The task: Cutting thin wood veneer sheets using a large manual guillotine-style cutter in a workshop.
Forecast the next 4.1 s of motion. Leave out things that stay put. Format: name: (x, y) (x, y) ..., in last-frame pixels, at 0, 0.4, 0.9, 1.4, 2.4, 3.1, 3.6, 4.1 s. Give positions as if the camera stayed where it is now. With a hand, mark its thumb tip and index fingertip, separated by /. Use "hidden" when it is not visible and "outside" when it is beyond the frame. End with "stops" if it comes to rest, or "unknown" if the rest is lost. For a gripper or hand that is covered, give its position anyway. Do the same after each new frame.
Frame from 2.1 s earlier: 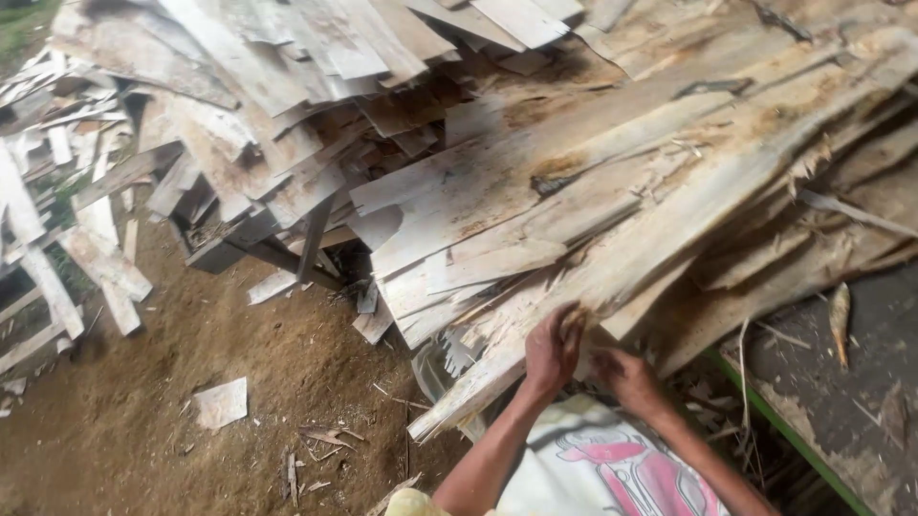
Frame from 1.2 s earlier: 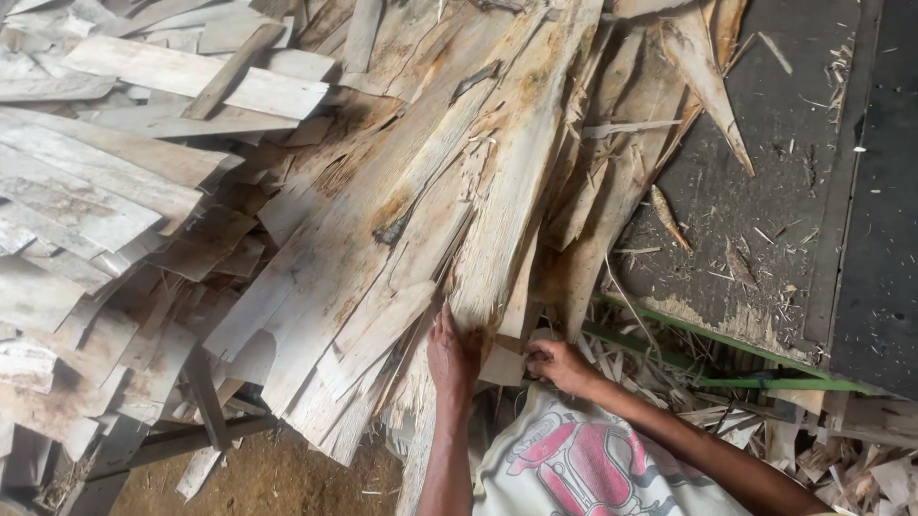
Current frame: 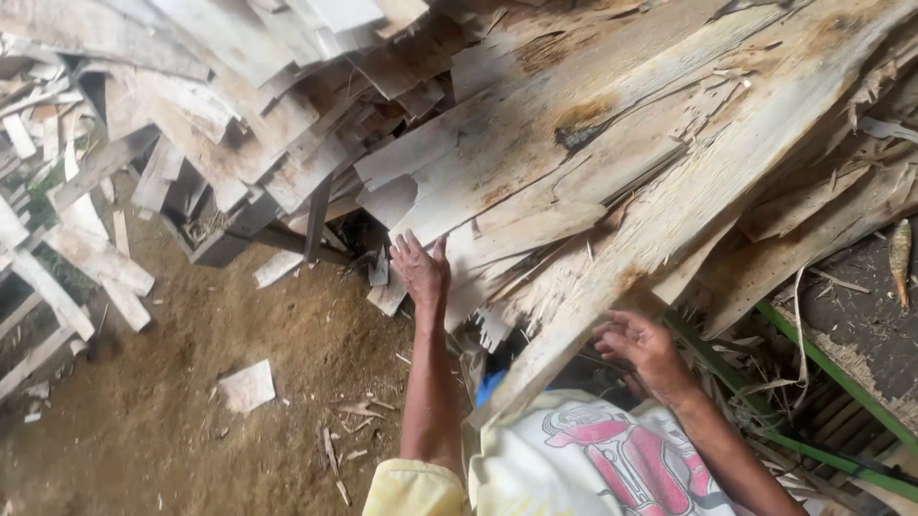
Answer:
wide veneer sheet with a split end: (588, 89) (626, 95) (634, 141) (660, 154) (664, 154) (648, 138) (669, 147) (652, 150)
narrow yellowish veneer strip: (681, 64) (681, 64) (768, 57) (778, 72) (912, 196) outside stops
long pale veneer strip with a brown knot: (688, 215) (688, 215) (688, 215) (688, 215) (688, 215) (697, 212) (757, 173) (754, 225)
thin dark bark stick: (645, 79) (645, 79) (747, 70) (751, 99) (851, 219) outside stops
left hand: (443, 238)/(408, 228) (441, 215)/(428, 214) (482, 268)/(473, 276) (526, 321)/(524, 319) (533, 309)/(530, 307) (508, 253)/(506, 245) (527, 290)/(528, 280) (509, 291)/(510, 281)
right hand: (607, 335)/(599, 317) (529, 319)/(524, 302) (594, 244)/(599, 230) (645, 251)/(696, 241) (804, 331)/(838, 314) (635, 261)/(670, 269) (653, 240)/(696, 237) (740, 247)/(777, 239)

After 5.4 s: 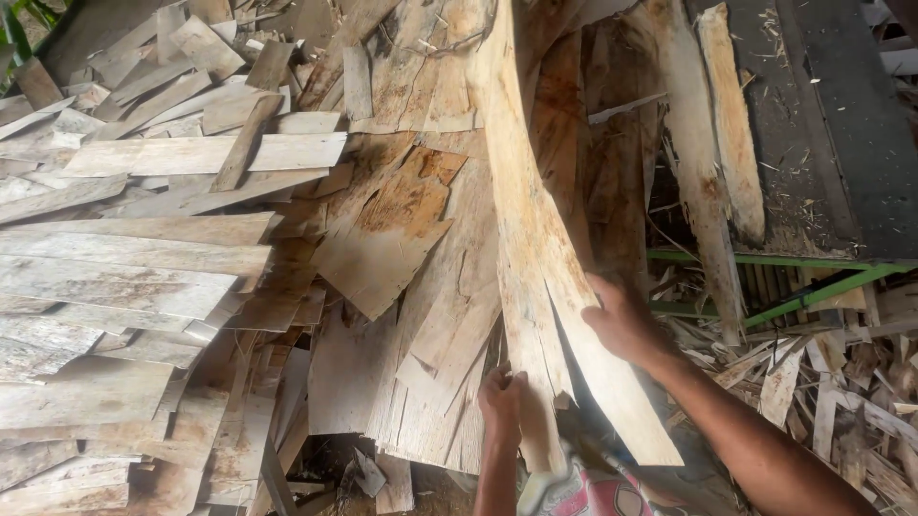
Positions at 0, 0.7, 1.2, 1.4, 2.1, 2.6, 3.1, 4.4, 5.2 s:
wide veneer sheet with a split end: (536, 229) (657, 133) (777, 121) outside stops
long pale veneer strip with a brown knot: (700, 165) (700, 165) (700, 165) (706, 130) (757, 151) (743, 133) (690, 178) (761, 158) (789, 105)
left hand: (522, 374)/(510, 363) (566, 324)/(552, 304) (711, 299)/(686, 272) (717, 292)/(688, 277) (781, 260)/(749, 261) (740, 142)/(715, 151) (615, 177)/(606, 171) (766, 155)/(731, 161) (827, 132)/(820, 132)
right hand: (588, 313)/(591, 273) (687, 268)/(694, 240) (759, 357)/(750, 342) (781, 379)/(774, 374) (774, 217)/(773, 197) (820, 245)/(800, 234) outside outside outside

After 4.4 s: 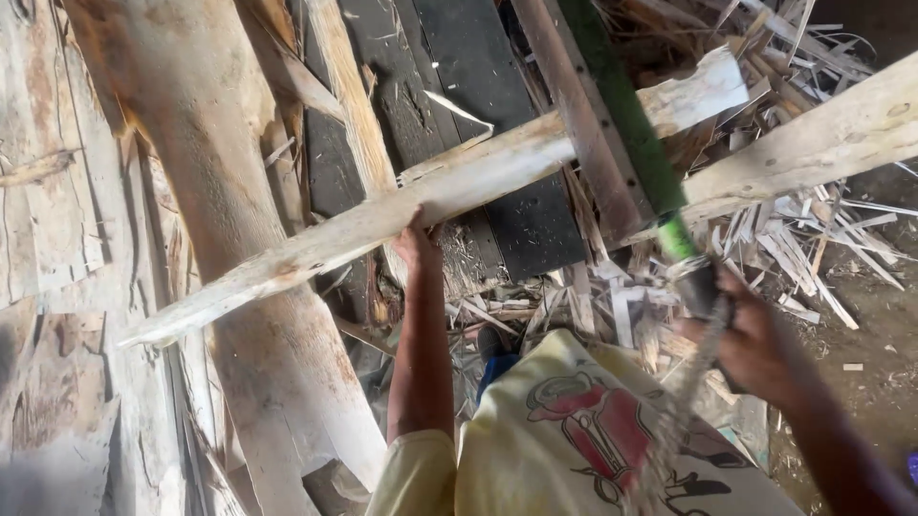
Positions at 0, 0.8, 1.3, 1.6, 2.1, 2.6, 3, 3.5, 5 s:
long pale veneer strip with a brown knot: (438, 193) (420, 150) (511, 178) (495, 163) (497, 114) (505, 132) (462, 156) (461, 226) (422, 206)
green guillotine blade arm with handle: (602, 107) (570, 113) (564, 107) (582, 106) (567, 115) (555, 153) (551, 146) (576, 128) (561, 125)
left hand: (420, 212)/(402, 215) (444, 198)/(445, 192) (526, 334)/(522, 334) (531, 292)/(526, 292) (528, 224)/(515, 220) (527, 214)/(516, 210) (474, 266)/(470, 254) (392, 340)/(387, 310) (382, 236)/(364, 232)
right hand: (671, 328)/(678, 273) (633, 328)/(647, 299) (633, 336)/(646, 302) (645, 333)/(649, 302) (634, 322)/(642, 290) (605, 335)/(617, 310) (609, 338)/(626, 311) (639, 341)/(654, 312) (613, 322)/(624, 303)

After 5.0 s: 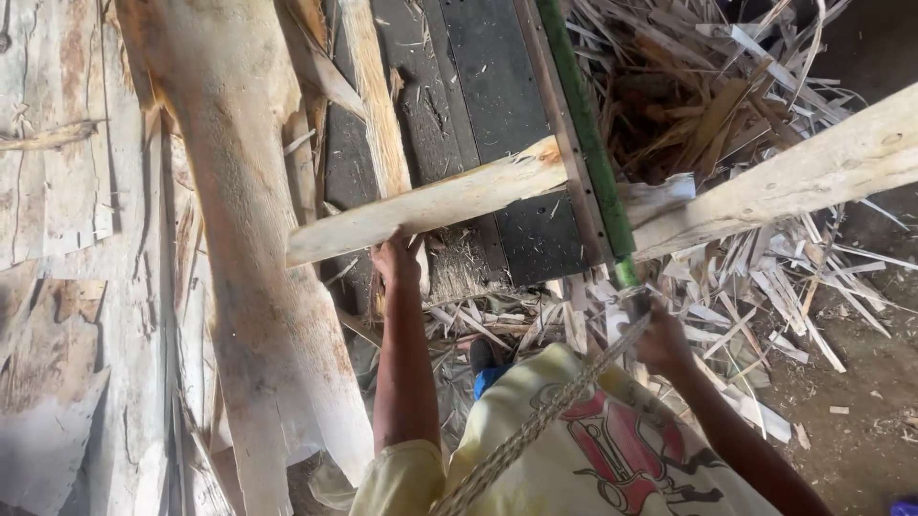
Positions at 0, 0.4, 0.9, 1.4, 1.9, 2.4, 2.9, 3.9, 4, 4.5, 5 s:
long pale veneer strip with a brown knot: (438, 204) (430, 176) (476, 189) (503, 144) (515, 118) (521, 127) (514, 126) (435, 190) (388, 224) hidden hidden
green guillotine blade arm with handle: (581, 129) (587, 119) (594, 114) (577, 120) (577, 124) (584, 137) (575, 133) (588, 95) (582, 96) (596, 116) (598, 90)
left hand: (399, 229)/(381, 224) (401, 166)/(376, 157) (509, 293)/(490, 279) (523, 245)/(505, 222) (530, 212)/(514, 190) (534, 210)/(521, 185) (530, 230)/(510, 203) (509, 322)/(503, 323) (484, 330)/(474, 319) (354, 303)/(324, 294) (434, 271)/(417, 261)
right hand: (621, 326)/(633, 308) (643, 321)/(659, 306) (641, 322)/(658, 303) (652, 320)/(655, 284) (626, 314)/(638, 293) (629, 319)/(640, 298) (617, 320)/(638, 300) (655, 322)/(651, 316) (663, 315)/(648, 308) (664, 300)/(656, 288) (654, 309)/(660, 308)

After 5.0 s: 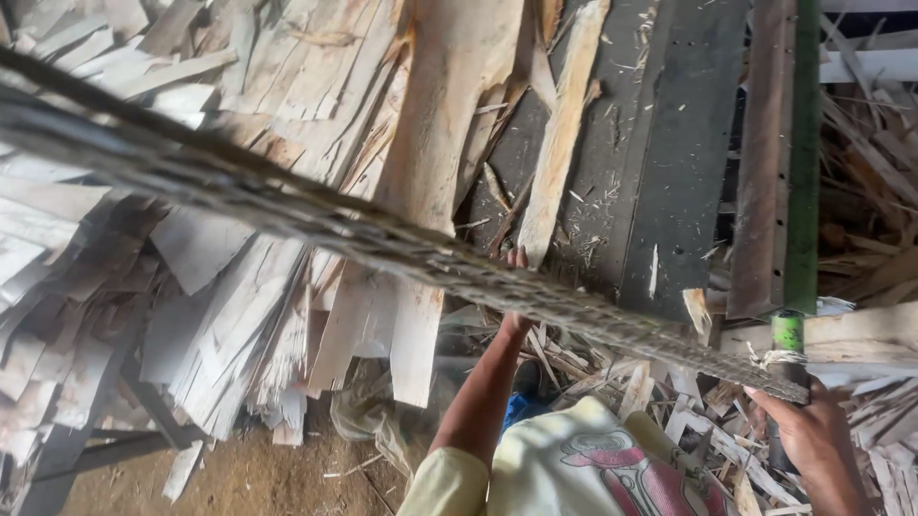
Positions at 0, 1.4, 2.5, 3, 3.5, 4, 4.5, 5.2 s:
narrow yellowish veneer strip: (564, 129) (657, 151) (650, 176) (651, 171) (664, 136) (664, 124) (660, 123) (634, 132)
green guillotine blade arm with handle: (779, 158) (725, 148) (692, 199) (698, 194) (720, 166) (742, 152) (756, 152) (749, 154)
left hand: (541, 270)/(529, 257) (642, 264)/(639, 239) (645, 262)/(637, 236) (638, 255)/(627, 231) (625, 248)/(622, 224) (610, 242)/(604, 224) (607, 242)/(598, 222) (619, 288)/(605, 255)
right hand: (753, 391)/(760, 395) (724, 389)/(753, 358) (663, 400)/(689, 385) (675, 391)/(704, 381) (689, 384)/(717, 371) (714, 385)/(744, 372) (727, 389)/(763, 368) (727, 389)/(757, 364)

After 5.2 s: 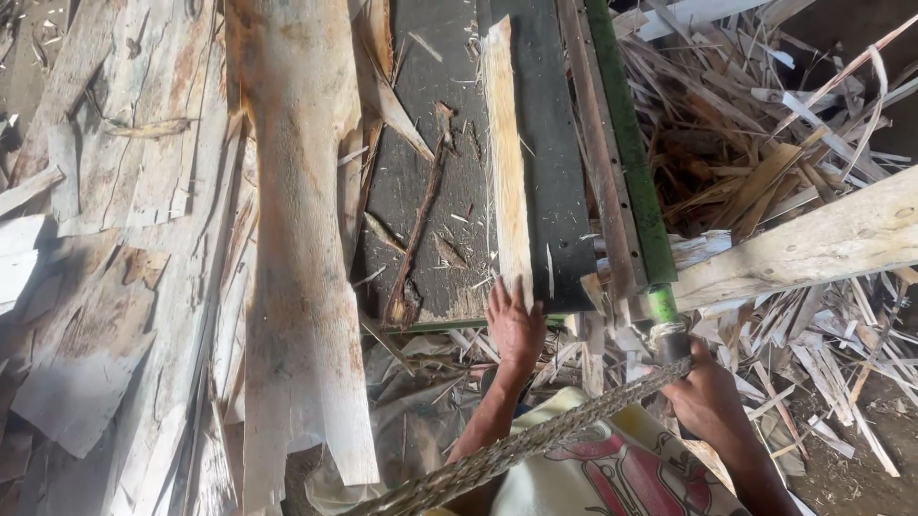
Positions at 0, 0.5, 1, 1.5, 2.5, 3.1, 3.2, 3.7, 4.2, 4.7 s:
narrow yellowish veneer strip: (506, 161) (518, 173) (530, 171) (541, 192) (506, 182) (489, 182) (474, 191) (441, 224) (428, 196) (415, 187)
green guillotine blade arm with handle: (620, 151) (624, 153) (618, 172) (643, 186) (608, 153) (613, 144) (615, 151) (606, 164) (611, 151) (608, 164)
left hand: (539, 301)/(518, 272) (523, 305)/(512, 281) (542, 278)/(532, 271) (539, 285)/(537, 277) (461, 307)/(467, 291) (431, 274)/(425, 241) (413, 260)/(386, 242) (409, 238)/(417, 243) (409, 198)/(408, 201) (411, 188)/(403, 187)
right hand: (658, 377)/(677, 344) (652, 374)/(676, 349) (646, 376)/(663, 358) (604, 320)/(620, 315) (652, 387)/(656, 344) (661, 385)/(672, 339) (662, 385)/(676, 339) (641, 383)/(661, 355) (671, 360)/(671, 344) (642, 372)/(653, 350)

